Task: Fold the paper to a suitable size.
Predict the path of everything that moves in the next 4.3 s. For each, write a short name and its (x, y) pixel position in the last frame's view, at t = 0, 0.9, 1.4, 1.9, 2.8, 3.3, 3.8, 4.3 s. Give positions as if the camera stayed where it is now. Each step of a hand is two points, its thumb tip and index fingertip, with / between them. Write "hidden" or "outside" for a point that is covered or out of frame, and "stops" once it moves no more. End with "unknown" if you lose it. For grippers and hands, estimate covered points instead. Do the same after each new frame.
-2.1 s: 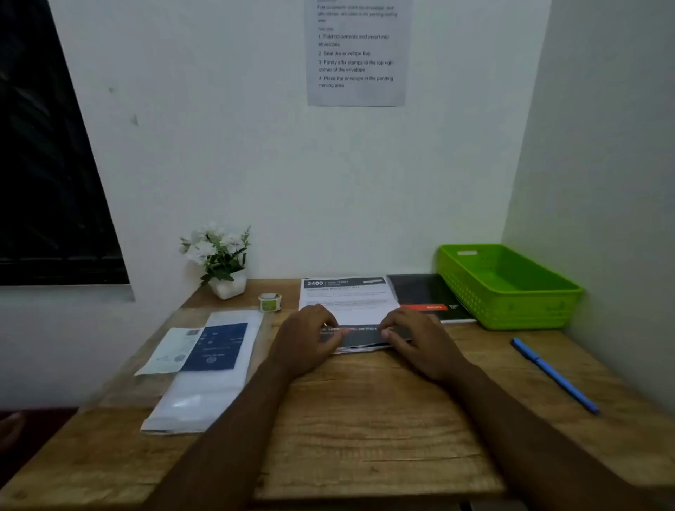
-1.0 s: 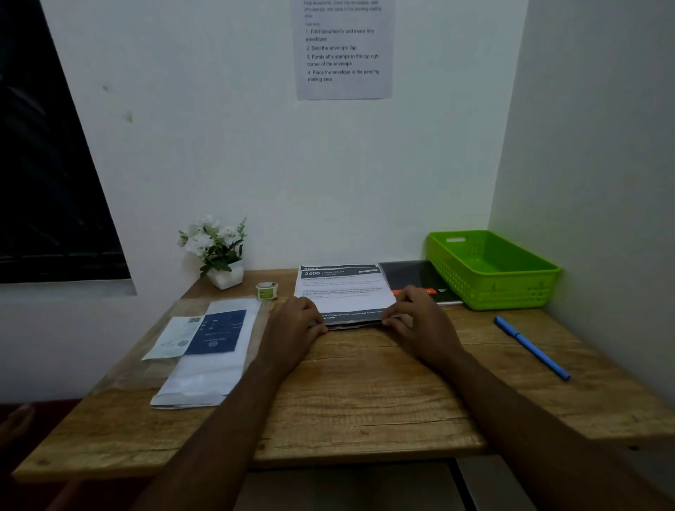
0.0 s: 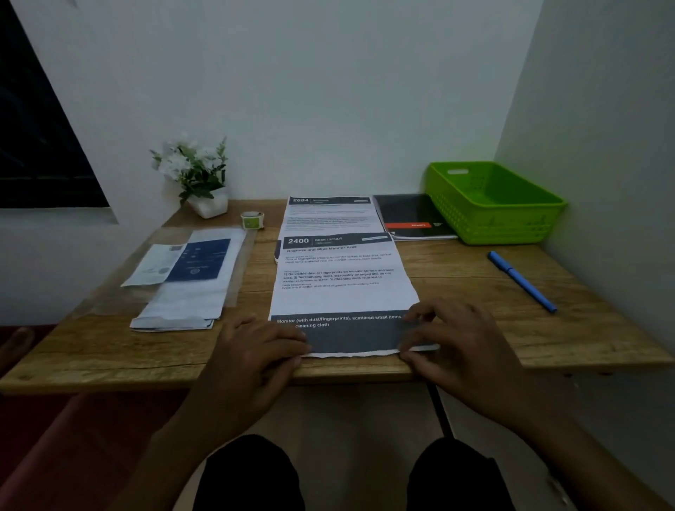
printed paper sheet headed 2400: (344, 287) (347, 294) (347, 289) (347, 287) (347, 304) (347, 306) (345, 296) (345, 294)
left hand: (302, 362)/(313, 349) (314, 257)/(301, 222) (312, 260)/(301, 218) (295, 262)/(301, 211) (298, 277)/(302, 263) (299, 279)/(304, 253) (297, 275)/(297, 247) (292, 274)/(296, 259)
right hand: (405, 358)/(402, 351) (378, 245)/(383, 221) (375, 251)/(382, 214) (380, 250)/(376, 226) (379, 267)/(385, 265) (388, 278)/(377, 246) (385, 276)/(374, 244) (388, 273)/(387, 263)

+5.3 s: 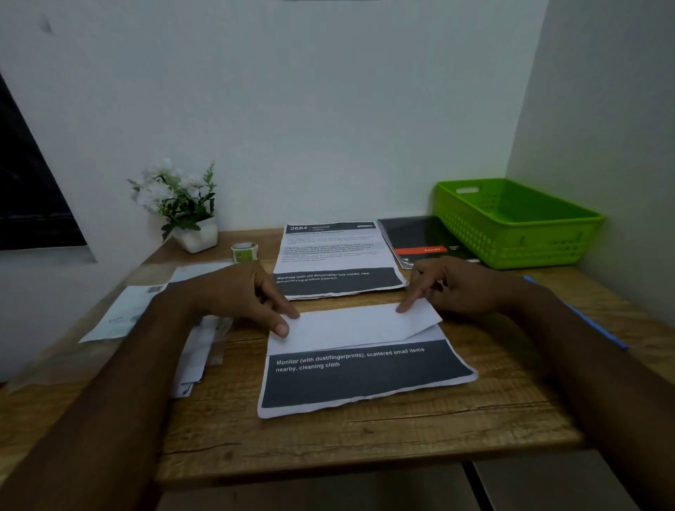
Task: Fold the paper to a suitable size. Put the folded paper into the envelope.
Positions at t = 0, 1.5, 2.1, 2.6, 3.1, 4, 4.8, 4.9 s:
printed paper sheet headed 2400: (361, 353) (358, 344) (355, 316) (354, 320) (351, 333) (354, 332) (356, 345) (346, 352)
left hand: (290, 330)/(303, 316) (304, 343)/(301, 302) (307, 321)/(289, 290) (302, 331)/(301, 313) (317, 346)/(332, 318) (304, 346)/(303, 312) (285, 346)/(280, 322) (261, 351)/(256, 328)
right hand: (428, 296)/(395, 307) (410, 333)/(397, 294) (403, 311)/(399, 281) (405, 321)/(398, 311) (383, 332)/(371, 317) (412, 340)/(394, 307) (433, 307)/(425, 287) (415, 309)/(403, 292)

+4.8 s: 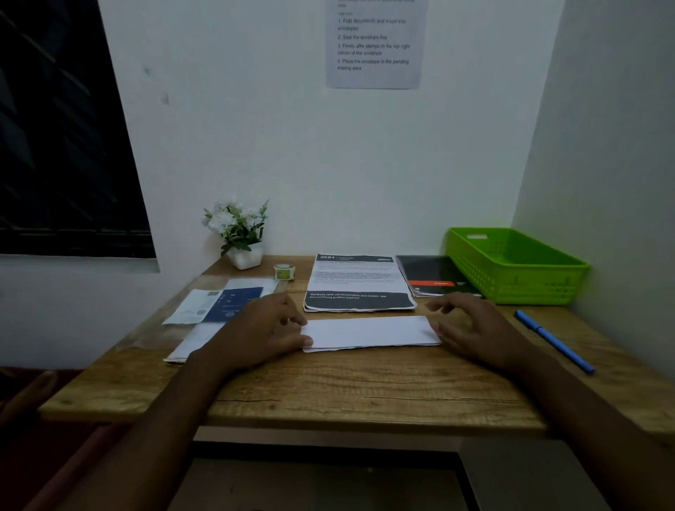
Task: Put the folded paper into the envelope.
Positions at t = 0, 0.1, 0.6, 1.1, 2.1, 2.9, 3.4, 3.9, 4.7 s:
white envelope: (213, 326) (213, 326) (213, 326) (219, 330) (223, 325) (219, 323) (223, 323) (296, 291) (328, 306)
left hand: (315, 339)/(312, 322) (298, 339)/(294, 324) (197, 343)/(201, 329) (194, 371)/(204, 330) (197, 359)/(202, 329) (196, 349)/(202, 317) (204, 365)/(211, 319) (252, 303)/(250, 290) (321, 294)/(316, 265)
right hand: (432, 323)/(427, 308) (417, 322)/(408, 308) (228, 356)/(227, 343) (238, 359)/(229, 354) (235, 349)/(231, 339) (243, 324)/(239, 312) (249, 333)/(243, 324) (386, 284)/(367, 288) (393, 291)/(398, 272)

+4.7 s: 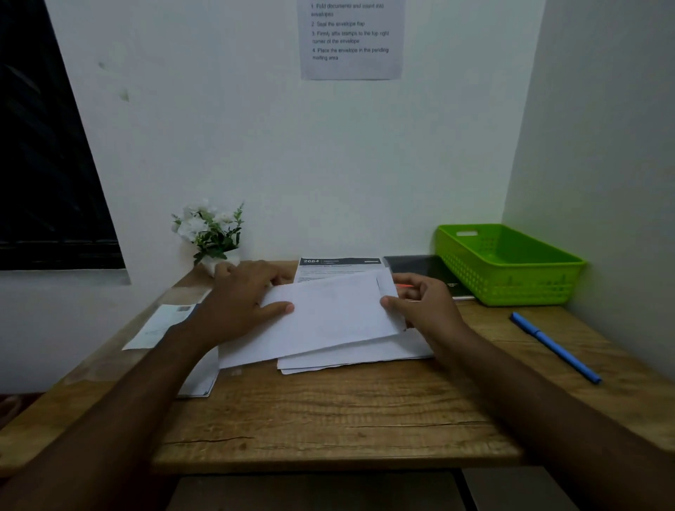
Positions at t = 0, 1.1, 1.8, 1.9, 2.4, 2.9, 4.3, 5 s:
white envelope: (311, 318) (303, 286) (301, 296) (302, 296) (308, 298) (306, 297) (308, 288) (267, 276)
left hand: (301, 307)/(296, 273) (355, 314)/(336, 241) (348, 322)/(335, 250) (348, 324)/(338, 251) (348, 328)/(346, 253) (350, 325)/(344, 250) (343, 312)/(345, 251) (296, 293)/(296, 255)
right hand: (381, 299)/(386, 277) (387, 270)/(375, 256) (379, 276)/(370, 270) (383, 269)/(372, 270) (381, 271)/(369, 270) (370, 294)/(368, 283) (375, 278)/(372, 275) (395, 345)/(389, 327)

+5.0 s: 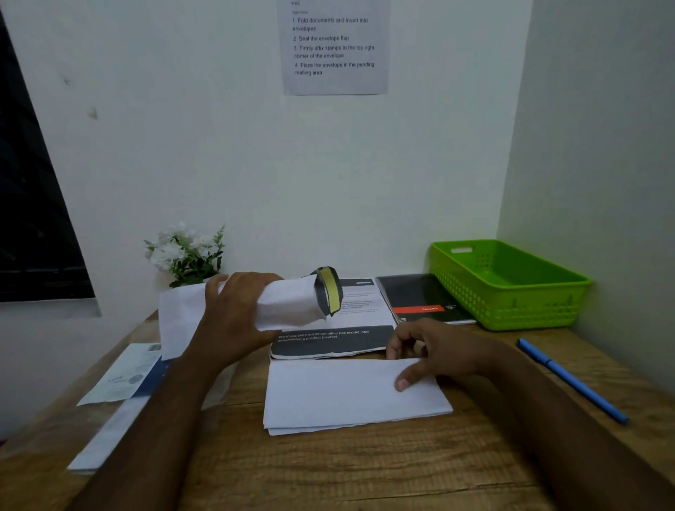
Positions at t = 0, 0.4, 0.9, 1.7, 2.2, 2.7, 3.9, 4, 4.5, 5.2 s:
printed paper sheet headed 2400: (354, 393) (376, 293) (388, 295) (396, 306) (392, 318) (369, 298) hidden hidden hidden hidden
white envelope: (248, 310) (244, 310) (240, 308) (243, 315) (275, 325) (266, 322) (299, 329) (300, 328) (296, 338) (295, 346)
left hand: (282, 328)/(281, 284) (281, 325)/(275, 272) (284, 321)/(272, 264) (294, 333)/(279, 268) (321, 352)/(322, 283) (312, 340)/(304, 279) (346, 353)/(333, 274) (347, 354)/(337, 275) (345, 362)/(351, 293) (361, 375)/(368, 298)
right hand: (396, 386)/(388, 364) (419, 295)/(429, 282) (422, 290)/(428, 281) (427, 298)/(428, 288) (417, 305)/(418, 293) (423, 294)/(422, 300) (399, 295)/(396, 293) (405, 295)/(397, 293) (391, 302)/(382, 314) (377, 309)/(381, 319)

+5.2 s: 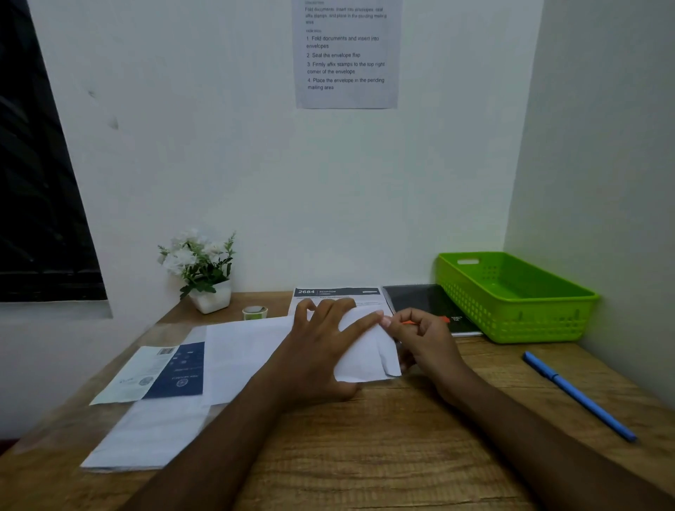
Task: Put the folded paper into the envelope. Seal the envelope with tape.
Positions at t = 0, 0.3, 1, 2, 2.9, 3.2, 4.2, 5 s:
white envelope: (302, 353) (294, 349) (302, 328) (360, 264) (368, 360) (372, 395) (368, 409) (368, 409)
left hand: (366, 384)/(375, 308) (360, 375)/(360, 302) (369, 359)/(366, 290) (301, 281)/(308, 290) (283, 349)/(281, 355) (284, 375)/(288, 371) (257, 313)/(261, 313) (269, 317)/(264, 316)
right hand: (382, 319)/(386, 329) (371, 338)/(366, 331) (384, 317)/(377, 307) (371, 320)/(387, 267) (430, 326)/(425, 315) (428, 380)/(429, 363) (405, 332)/(415, 356) (361, 364)/(376, 378)

